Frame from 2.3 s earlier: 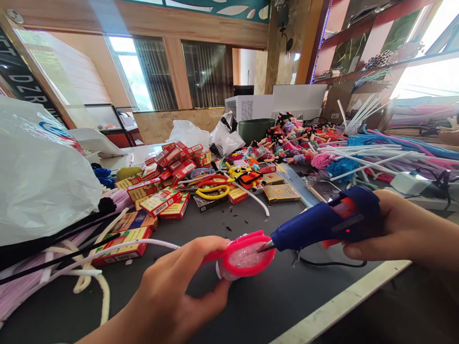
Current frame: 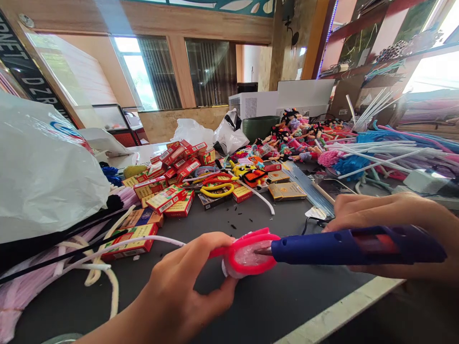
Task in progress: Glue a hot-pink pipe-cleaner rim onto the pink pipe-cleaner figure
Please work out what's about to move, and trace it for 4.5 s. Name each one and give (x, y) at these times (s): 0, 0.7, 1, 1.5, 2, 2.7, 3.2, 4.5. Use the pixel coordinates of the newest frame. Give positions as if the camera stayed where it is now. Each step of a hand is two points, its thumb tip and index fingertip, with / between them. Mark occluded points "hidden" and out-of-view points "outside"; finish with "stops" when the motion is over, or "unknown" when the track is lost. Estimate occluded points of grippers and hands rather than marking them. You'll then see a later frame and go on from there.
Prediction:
blue hot glue gun: (355, 247) (365, 253) (362, 240) (364, 250) (358, 249) (363, 254) (364, 262) (362, 264)
right hand: (346, 266)/(328, 250) (358, 271)/(331, 253) (347, 260)/(333, 246) (353, 264)/(331, 249) (353, 265)/(325, 248) (364, 268)/(332, 251) (371, 266)/(333, 258) (360, 262)/(329, 260)

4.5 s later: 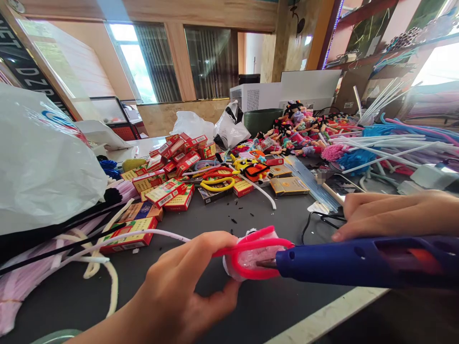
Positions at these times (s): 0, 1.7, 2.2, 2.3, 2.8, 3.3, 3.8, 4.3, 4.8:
blue hot glue gun: (372, 263) hidden (391, 264) (393, 269) (396, 283) (394, 290) (390, 292) (385, 292) (381, 282)
pink pipe-cleaner figure with hot-pink rim: (257, 257) (258, 260) (265, 268) (267, 271) (271, 275) (274, 276) (272, 276) (271, 275) (267, 272)
left hand: (227, 269)/(238, 247) (228, 270)/(238, 252) (227, 276)/(243, 267) (228, 278)/(247, 270) (227, 279)/(250, 272) (227, 281)/(253, 275) (229, 283)/(254, 276) (229, 280)/(254, 275) (234, 276)/(255, 270)

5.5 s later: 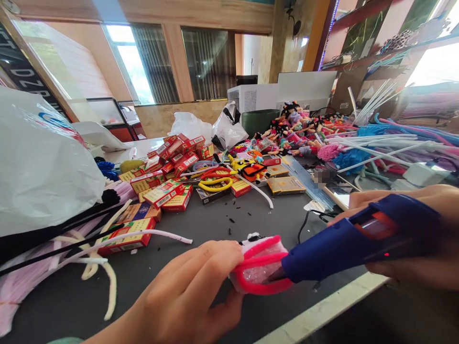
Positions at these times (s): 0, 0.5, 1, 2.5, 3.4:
blue hot glue gun: (362, 237) (365, 241) (368, 246) (375, 245) (372, 238)
pink pipe-cleaner figure with hot-pink rim: (261, 266) (260, 260) (249, 247) stops
left hand: (225, 276)/(250, 264) (225, 272)/(241, 256) (222, 262)/(231, 241) (220, 259)/(232, 231) (230, 263)/(230, 229)

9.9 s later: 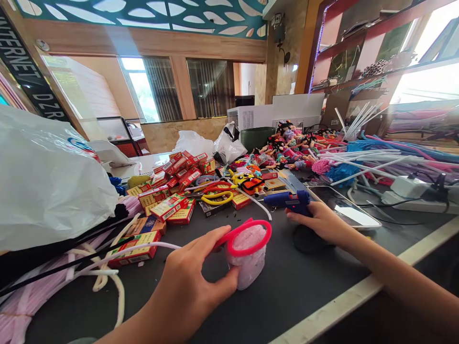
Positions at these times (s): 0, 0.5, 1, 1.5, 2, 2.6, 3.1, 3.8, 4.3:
pink pipe-cleaner figure with hot-pink rim: (248, 252) (254, 260) (258, 263) (258, 262) (258, 262) (258, 263) stops
left hand: (226, 262)/(231, 231) (226, 272)/(240, 240) (227, 274)/(240, 241) (227, 271)/(239, 240) (228, 273)/(239, 242) (231, 277)/(240, 241) (231, 280)/(242, 240) (246, 288)/(249, 245) (247, 278)/(256, 253)

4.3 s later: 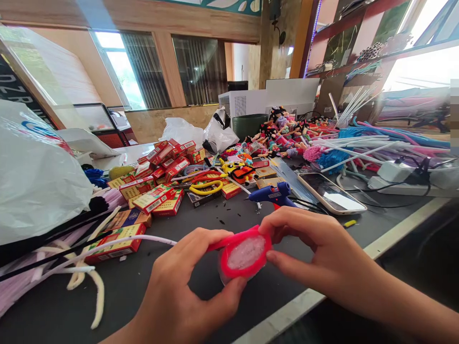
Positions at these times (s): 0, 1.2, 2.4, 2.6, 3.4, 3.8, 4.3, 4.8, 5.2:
pink pipe-cleaner figure with hot-pink rim: (244, 256) (247, 258) (247, 254) (249, 256) (252, 261) stops
left hand: (230, 269)/(239, 244) (209, 274)/(229, 279) (224, 280)/(236, 279) (227, 282)/(238, 277) (227, 287)/(239, 288) (226, 289)/(234, 289) (226, 292)/(238, 289) (226, 287)/(234, 288) (242, 286)/(231, 293)
right hand: (269, 250)/(259, 245) (273, 244)/(256, 241) (267, 250)/(261, 233) (262, 266)/(257, 241) (261, 261)/(259, 246) (261, 269)/(255, 236) (263, 264)/(256, 249) (265, 261)/(258, 252) (267, 265)/(256, 258)

